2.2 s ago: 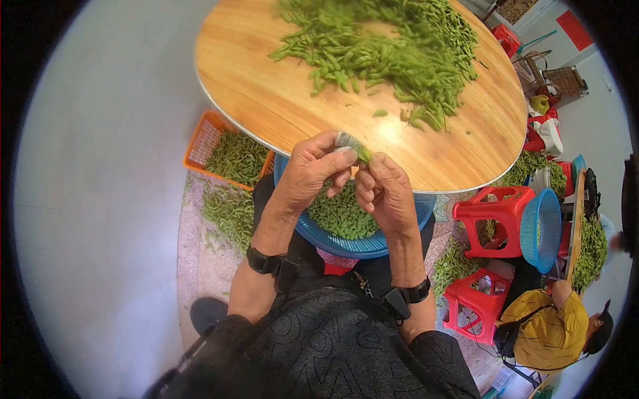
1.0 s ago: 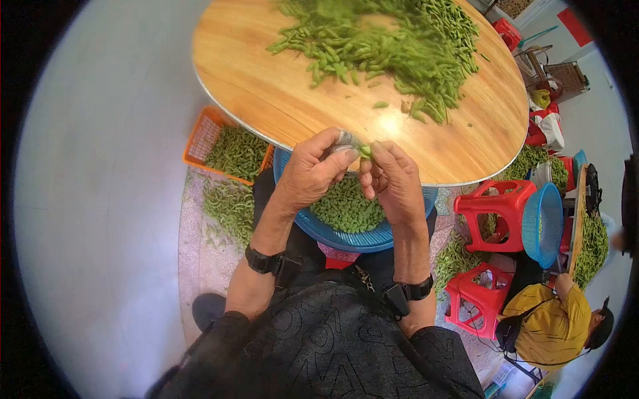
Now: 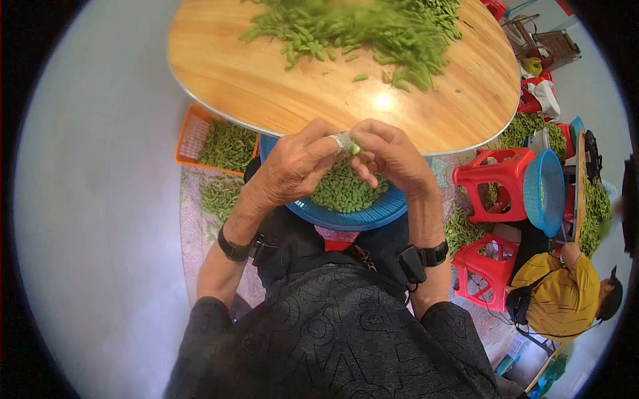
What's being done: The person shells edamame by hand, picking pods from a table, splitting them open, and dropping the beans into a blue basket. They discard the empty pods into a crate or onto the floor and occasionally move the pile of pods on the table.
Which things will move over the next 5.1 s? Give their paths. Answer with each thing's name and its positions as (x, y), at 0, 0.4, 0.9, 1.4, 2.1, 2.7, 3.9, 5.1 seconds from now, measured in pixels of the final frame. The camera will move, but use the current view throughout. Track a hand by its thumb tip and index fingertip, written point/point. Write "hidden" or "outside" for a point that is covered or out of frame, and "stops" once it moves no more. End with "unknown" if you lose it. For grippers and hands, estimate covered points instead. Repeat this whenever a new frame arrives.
green edamame pod: (354, 149) (327, 138) (207, 151) (209, 140) (189, 149) hidden hidden hidden
green edamame pod: (359, 78) (359, 78) (359, 78) (359, 98) (357, 131) (331, 143) (206, 163) (229, 178)
left hand: (336, 159)/(343, 147) (316, 153)/(321, 140) (200, 153)/(198, 149) (202, 144)/(198, 141) (186, 156)/(179, 152) (310, 142)/(317, 137) (197, 177)/(202, 168) (219, 185)/(225, 178)
right hand: (361, 131)/(351, 139) (356, 136)/(341, 141) (378, 134)/(363, 125) (363, 80)/(365, 76) (362, 137)/(358, 132) (342, 135)/(331, 139) (214, 163)/(214, 168) (235, 172)/(236, 180)

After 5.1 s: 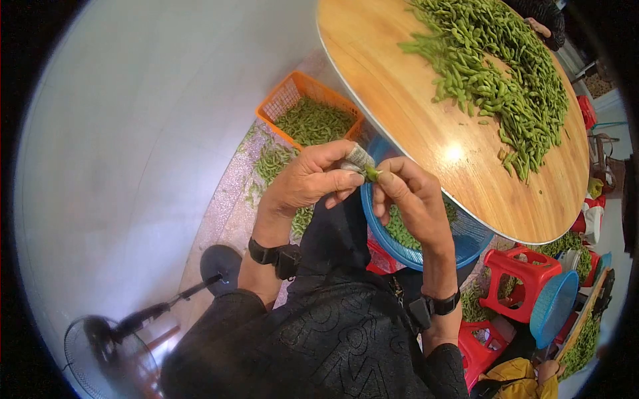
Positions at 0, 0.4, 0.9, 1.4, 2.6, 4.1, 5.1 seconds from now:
green edamame pod: (370, 174) (378, 164) (382, 174) (383, 178) hidden hidden hidden
green edamame pod: hidden hidden hidden hidden (514, 169) (461, 189) (449, 197)
left hand: (360, 175)/(366, 171) (372, 170)/(376, 165) (372, 184)/(375, 176) (373, 191)/(372, 181) (296, 145)/(293, 151) (449, 190)/(447, 189) (441, 197)/(441, 197)
right hand: (384, 174)/(375, 179) (389, 168)/(386, 163) (390, 172)/(382, 169) (391, 180)/(384, 175) (516, 178)/(518, 173) (461, 198)/(460, 196) (453, 209)/(450, 205)

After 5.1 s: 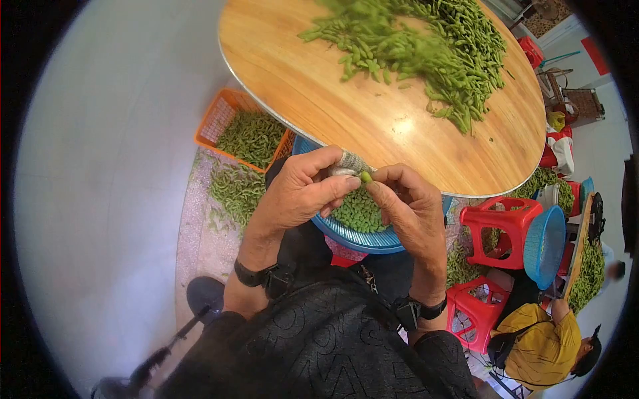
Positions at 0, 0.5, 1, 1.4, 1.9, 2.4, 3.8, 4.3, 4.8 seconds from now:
left hand: (354, 180)/(356, 179) (354, 187)/(361, 179) (353, 185)/(360, 177) (354, 190)/(358, 183) (351, 190)/(358, 181) (353, 187)/(357, 175) (350, 187)/(350, 179) (348, 192)/(345, 184) (356, 195)/(353, 187)
right hand: (373, 188)/(371, 184) (374, 198)/(372, 190) (380, 187)/(375, 181) (377, 189)/(371, 185) (379, 188)/(369, 187) (375, 182)/(366, 182) (368, 181)/(362, 171) (367, 186)/(356, 175) (375, 183)/(363, 178)

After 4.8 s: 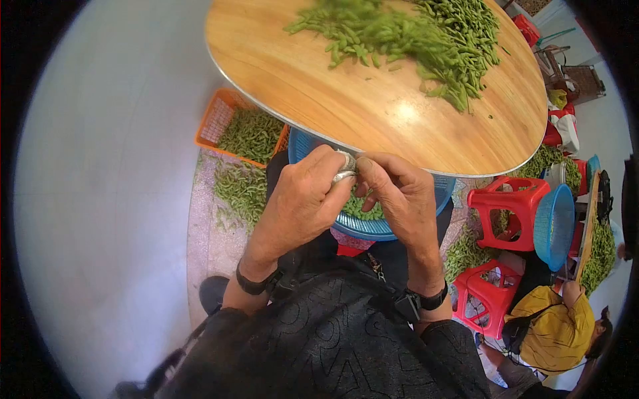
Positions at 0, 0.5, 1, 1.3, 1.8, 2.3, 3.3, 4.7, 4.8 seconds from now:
green edamame pod: (356, 163) (354, 171) (357, 171) (358, 170) (298, 157) hidden hidden hidden hidden
green edamame pod: hidden hidden hidden hidden hidden hidden (425, 78) (377, 103) (375, 103)
left hand: (348, 180)/(343, 172) (345, 183)/(346, 177) (345, 172)/(351, 170) (348, 178)/(350, 172) (290, 168)/(290, 165) (221, 146)/(224, 148) (334, 104)/(338, 103) (370, 106)/(372, 109) (370, 107)/(372, 109)
right hand: (366, 166)/(355, 163) (364, 171)/(349, 167) (372, 170)/(358, 161) (365, 178)/(357, 163) (387, 187)/(381, 178) (409, 183)/(406, 187) (427, 81)/(424, 78) (384, 116)/(380, 114) (384, 116)/(378, 114)

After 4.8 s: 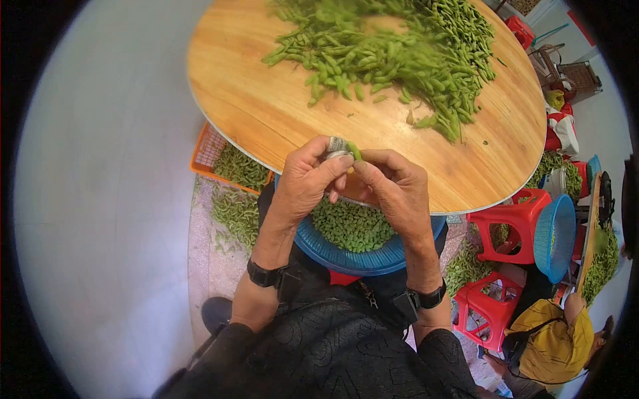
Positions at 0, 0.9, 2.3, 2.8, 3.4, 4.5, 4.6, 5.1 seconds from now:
green edamame pod: (353, 151) (358, 159) (353, 158) (354, 152) (348, 149) (338, 145) (340, 144) (345, 157)
left hand: (347, 157)/(350, 157) (353, 164)/(353, 164) (346, 165)/(348, 165) (347, 157)/(346, 164) (344, 153)/(343, 161) (346, 164)/(343, 165) (345, 165)/(344, 165) (345, 174)/(345, 171)
right hand: (362, 165)/(358, 161) (366, 164)/(358, 164) (368, 165)/(356, 158) (365, 156)/(359, 149) (362, 152)/(356, 155) (356, 159)/(361, 142) (358, 163)/(363, 146) (363, 171)/(353, 155)

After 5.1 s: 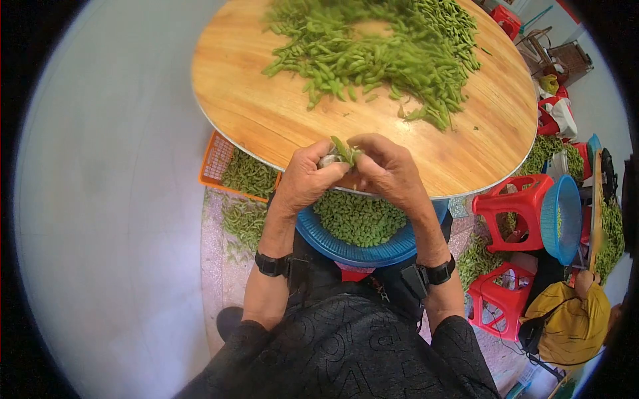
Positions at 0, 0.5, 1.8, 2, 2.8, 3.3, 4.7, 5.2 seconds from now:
left hand: (344, 165)/(344, 162) (345, 171)/(344, 169) (353, 156)/(344, 162) (345, 153)/(342, 160) (224, 185)/(223, 191) (227, 199)/(226, 207) (346, 147)/(349, 155) (350, 151)/(354, 153)
right hand: (360, 161)/(350, 148) (363, 164)/(354, 158) (363, 159)/(363, 154) (362, 162)/(358, 156) (356, 180)/(360, 177) (392, 226)/(386, 207) (362, 158)/(359, 144) (364, 158)/(363, 142)

